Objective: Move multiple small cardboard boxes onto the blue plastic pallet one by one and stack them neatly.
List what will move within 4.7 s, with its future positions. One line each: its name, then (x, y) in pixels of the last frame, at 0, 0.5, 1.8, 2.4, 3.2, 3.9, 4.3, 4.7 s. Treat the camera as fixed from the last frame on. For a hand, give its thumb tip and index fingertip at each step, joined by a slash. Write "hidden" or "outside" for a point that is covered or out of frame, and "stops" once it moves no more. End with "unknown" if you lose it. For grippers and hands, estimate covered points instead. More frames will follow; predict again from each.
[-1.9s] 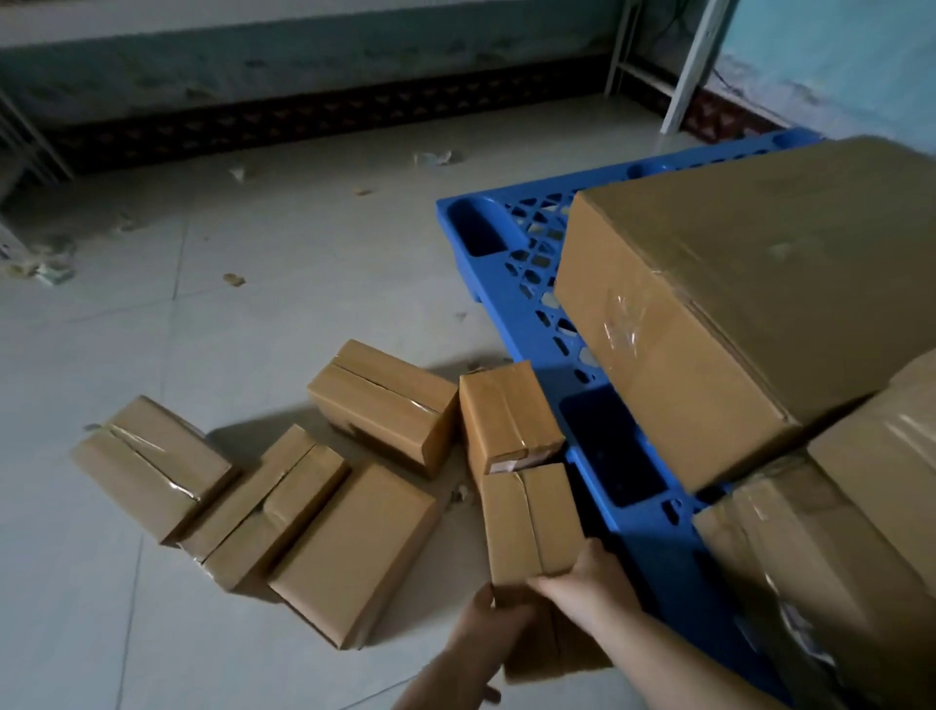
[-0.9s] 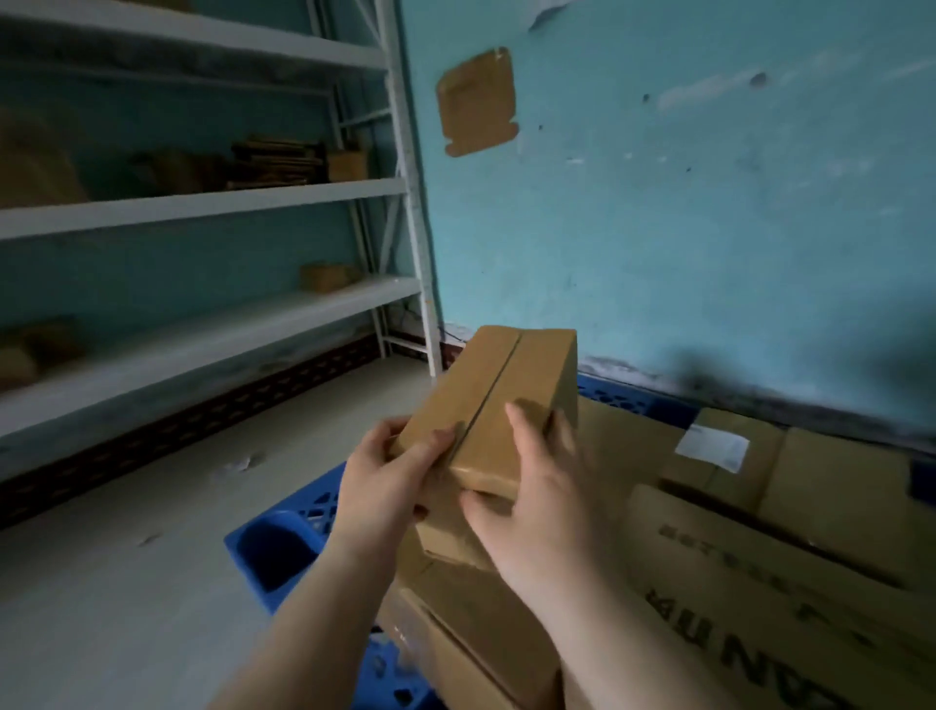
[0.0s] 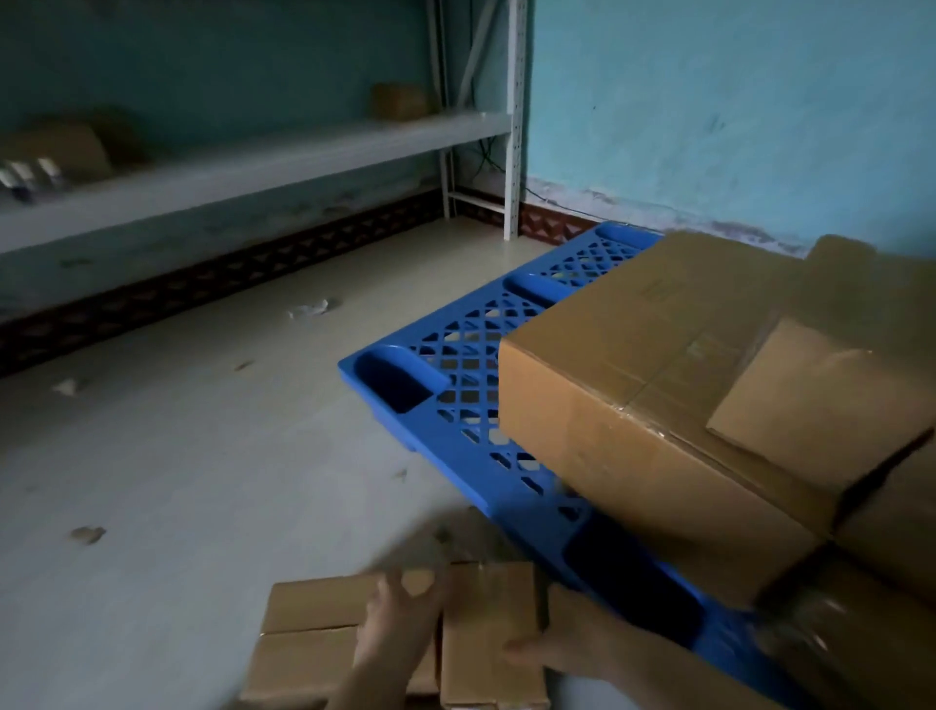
small cardboard box with shiny tape and label: (493, 634) (448, 499) hidden hidden (689, 342) stops
narrow cardboard box with center seam: (329, 638) (329, 638) (329, 638) (328, 593) outside (926, 216) (927, 225) (927, 225)
left hand: (453, 571)/(408, 571) (428, 508)/(401, 484) (339, 524)/(302, 501) (334, 608)/(296, 622) outside (866, 236)/(851, 213) (741, 142)/(723, 124) (302, 521)/(288, 500)
right hand: (492, 630)/(529, 578) (427, 533)/(466, 475) (389, 525)/(418, 453) (348, 631)/(369, 603) outside (907, 240)/outside (763, 151)/(789, 122) (319, 509)/(340, 442)

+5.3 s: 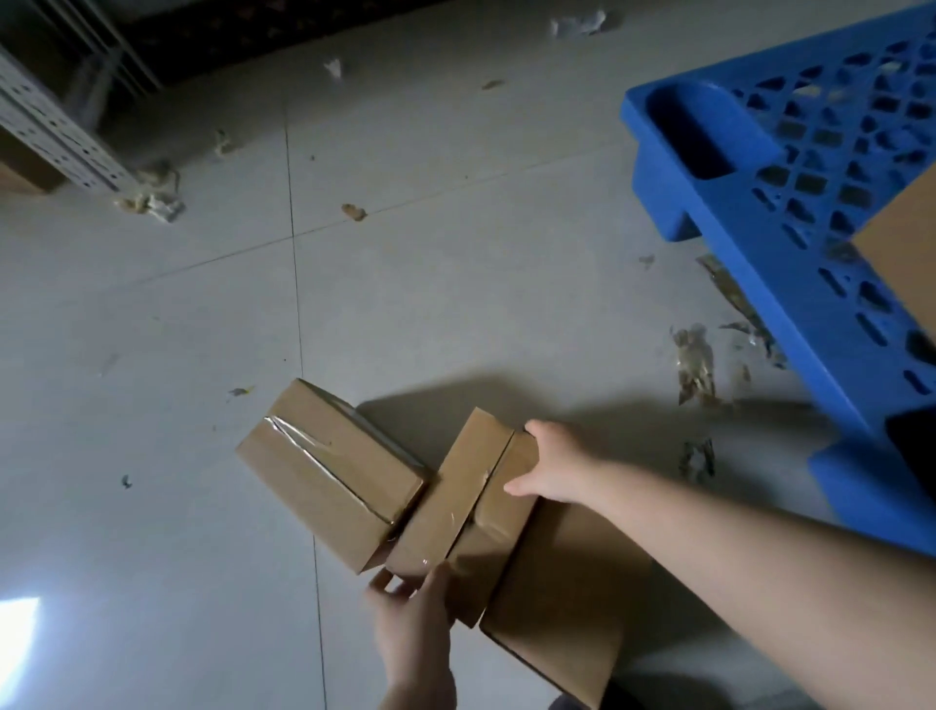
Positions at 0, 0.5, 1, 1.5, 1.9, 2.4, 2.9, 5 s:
small cardboard box with dented flap: (465, 512) (603, 342) hidden hidden hidden hidden outside outside
small cardboard box with clear-taped seam: (333, 471) (333, 471) hidden hidden hidden hidden hidden outside
left hand: (448, 558)/(402, 564) (530, 421)/(480, 366) unknown
right hand: (498, 487)/(524, 419) (649, 314)/(654, 284) unknown

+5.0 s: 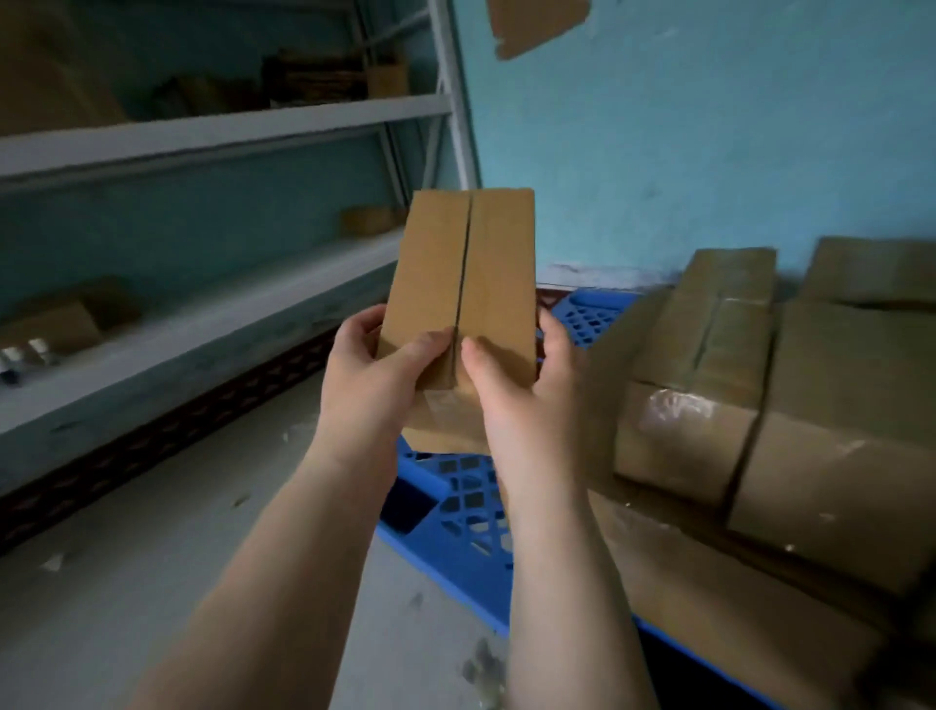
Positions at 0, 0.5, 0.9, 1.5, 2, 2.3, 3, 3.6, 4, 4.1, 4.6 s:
small cardboard box with clear-taped seam: (461, 310) (562, 364) stops
plain smooth-topped cardboard box: hidden hidden hidden outside outside (331, 534) (635, 177) (632, 247) (621, 285) (611, 285) (626, 292)
left hand: (447, 326)/(404, 305) (547, 343)/(526, 337) (531, 321)/(520, 322) outside outside (322, 634)/(302, 613) (659, 187)/(660, 171) (649, 259)/(602, 224) (664, 288)/(650, 302) (671, 288)/(657, 301) (642, 266)/(647, 274)

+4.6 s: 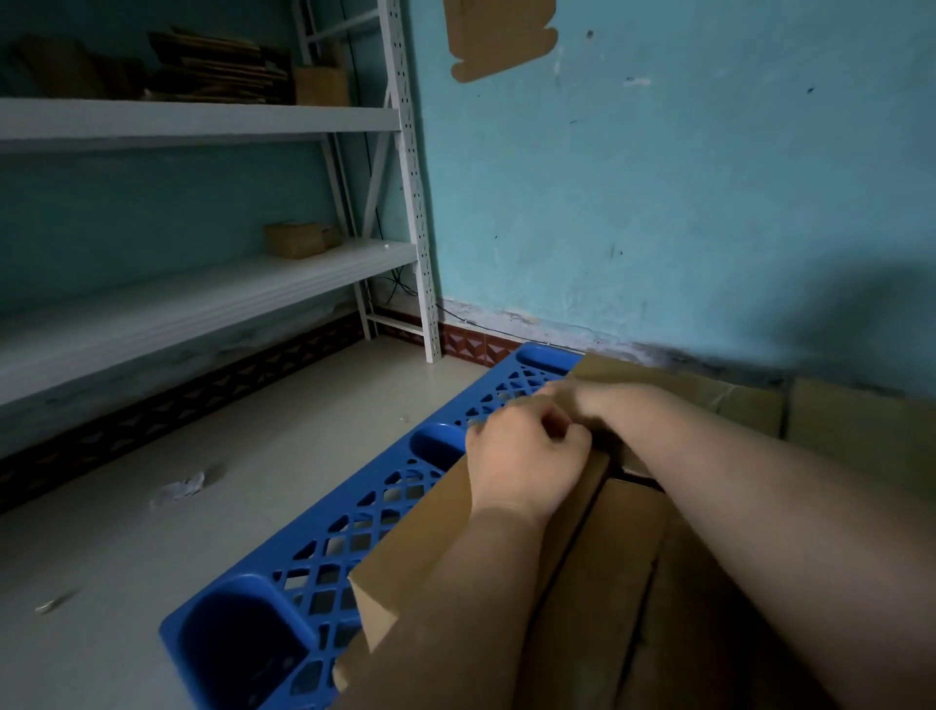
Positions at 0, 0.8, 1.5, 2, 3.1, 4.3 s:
small cardboard box with clear-taped seam: (436, 556) (436, 556) (436, 556) (436, 556) (488, 506) (530, 457)
plain smooth-topped cardboard box: (563, 410) (657, 349) (657, 349) (657, 349) (597, 333) (594, 412)

